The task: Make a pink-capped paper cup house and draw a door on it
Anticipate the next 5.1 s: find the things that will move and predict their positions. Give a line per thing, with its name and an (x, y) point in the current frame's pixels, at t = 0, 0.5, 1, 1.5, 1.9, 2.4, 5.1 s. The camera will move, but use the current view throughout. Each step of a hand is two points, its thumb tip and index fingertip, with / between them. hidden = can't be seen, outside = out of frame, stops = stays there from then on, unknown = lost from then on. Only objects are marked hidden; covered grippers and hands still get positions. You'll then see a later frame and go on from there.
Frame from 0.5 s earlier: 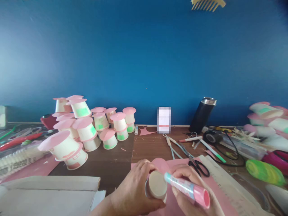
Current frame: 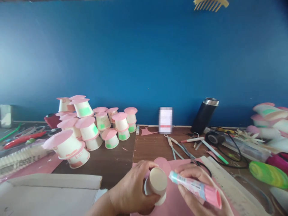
pink and teal glue tube: (194, 188) (186, 193) (185, 192) (192, 181) (184, 181) (186, 185) hidden
left hand: (154, 198)/(159, 171) (165, 214)/(159, 173) (162, 211)/(158, 172) (158, 201)/(159, 169) (163, 210)/(159, 171) (159, 202)/(158, 177) (159, 208)/(157, 181)
right hand: (182, 180)/(183, 182) (178, 186)/(175, 184) (177, 188)/(175, 185) (185, 177)/(181, 176) (177, 180)/(174, 175) (177, 181)/(176, 184) unknown

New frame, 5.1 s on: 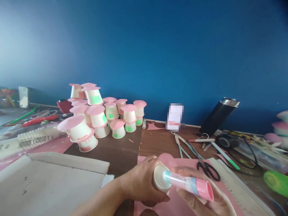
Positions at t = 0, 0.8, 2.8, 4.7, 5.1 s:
pink and teal glue tube: hidden hidden (195, 174) (194, 176) (190, 178)

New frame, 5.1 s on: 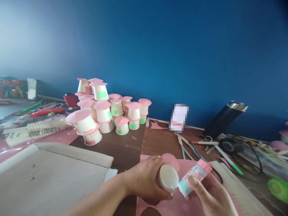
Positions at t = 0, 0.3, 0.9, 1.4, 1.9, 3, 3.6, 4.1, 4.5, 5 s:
pink and teal glue tube: (194, 178) (193, 176) (200, 175) (201, 181) (206, 182) (201, 179) (202, 182) (203, 188) (208, 182) (201, 179)
left hand: (171, 201)/(168, 174) (171, 201)/(169, 174) (172, 204)/(168, 173) (171, 202)/(167, 175) (170, 205)/(169, 173) (173, 205)/(167, 173) (169, 196)/(167, 176) (169, 197)/(168, 176) (170, 194)/(170, 170) (172, 205)/(169, 163)
right hand: (187, 172)/(189, 181) (186, 167)/(187, 181) (194, 170)/(192, 176) (187, 186)/(186, 182) (199, 182)/(194, 168) (188, 178)/(184, 175) (190, 178)/(189, 172) (190, 179)/(191, 179) (196, 176)/(197, 169) (192, 178)/(191, 170)

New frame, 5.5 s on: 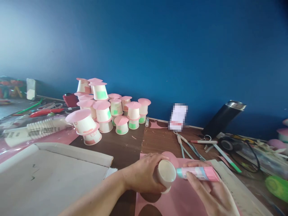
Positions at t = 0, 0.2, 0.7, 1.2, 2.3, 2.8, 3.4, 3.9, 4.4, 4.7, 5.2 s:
left hand: (167, 193)/(170, 163) (167, 202)/(168, 154) (169, 197)/(164, 164) (167, 197)/(165, 166) (169, 200)/(163, 169) (168, 197)/(166, 169) (170, 197)/(169, 170) (169, 196)/(169, 171) (168, 200)/(169, 167) (170, 204)/(168, 162) (167, 195)/(167, 169)
right hand: (189, 171)/(188, 166) (192, 172)/(191, 166) (190, 176)/(188, 168) (185, 175)/(184, 172) (188, 175)/(186, 166) (196, 174)/(194, 165) (191, 174)/(190, 167) (190, 173)/(189, 167) (194, 170)/(192, 166) (193, 171)/(192, 164) (191, 172)/(189, 164)

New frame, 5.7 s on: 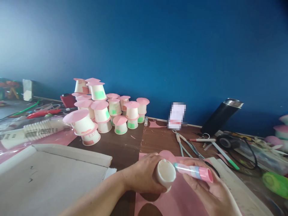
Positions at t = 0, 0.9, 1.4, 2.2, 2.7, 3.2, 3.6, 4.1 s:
pink and teal glue tube: (194, 172) (195, 168) (196, 169) (192, 165) (194, 165) (195, 169) (192, 170) (194, 166)
right hand: (186, 172)/(184, 166) (191, 169)/(189, 159) (191, 170)/(187, 160) (187, 165)/(185, 163) (189, 167)/(186, 158) (187, 173)/(188, 164) (183, 171)/(185, 163) (186, 170)/(186, 159)

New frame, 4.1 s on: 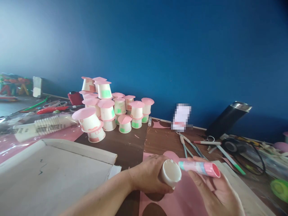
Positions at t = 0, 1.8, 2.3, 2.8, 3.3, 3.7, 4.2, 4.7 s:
pink and teal glue tube: (199, 168) hidden (198, 183) (200, 184) (201, 182) (200, 183) (208, 168) (192, 168)

